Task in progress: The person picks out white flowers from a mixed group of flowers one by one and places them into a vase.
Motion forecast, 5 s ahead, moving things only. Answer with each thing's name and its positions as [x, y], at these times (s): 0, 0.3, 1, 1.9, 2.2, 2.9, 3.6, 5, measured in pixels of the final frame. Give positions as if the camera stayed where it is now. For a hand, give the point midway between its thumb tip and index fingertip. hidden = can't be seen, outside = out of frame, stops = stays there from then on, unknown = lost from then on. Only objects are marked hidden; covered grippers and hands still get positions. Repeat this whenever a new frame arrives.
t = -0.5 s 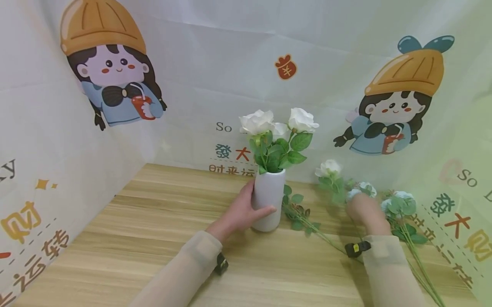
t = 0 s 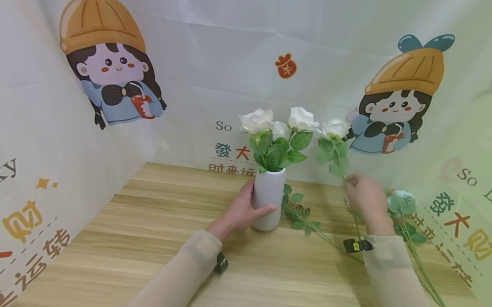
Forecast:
white rose with leafy stem: [339, 161] [342, 150] [344, 134] [329, 120] [319, 114] [380, 108] [377, 108] [313, 111]
right hand: [334, 180] [334, 171] [335, 159] [321, 148] [311, 146] [327, 141] [321, 141] [286, 145]

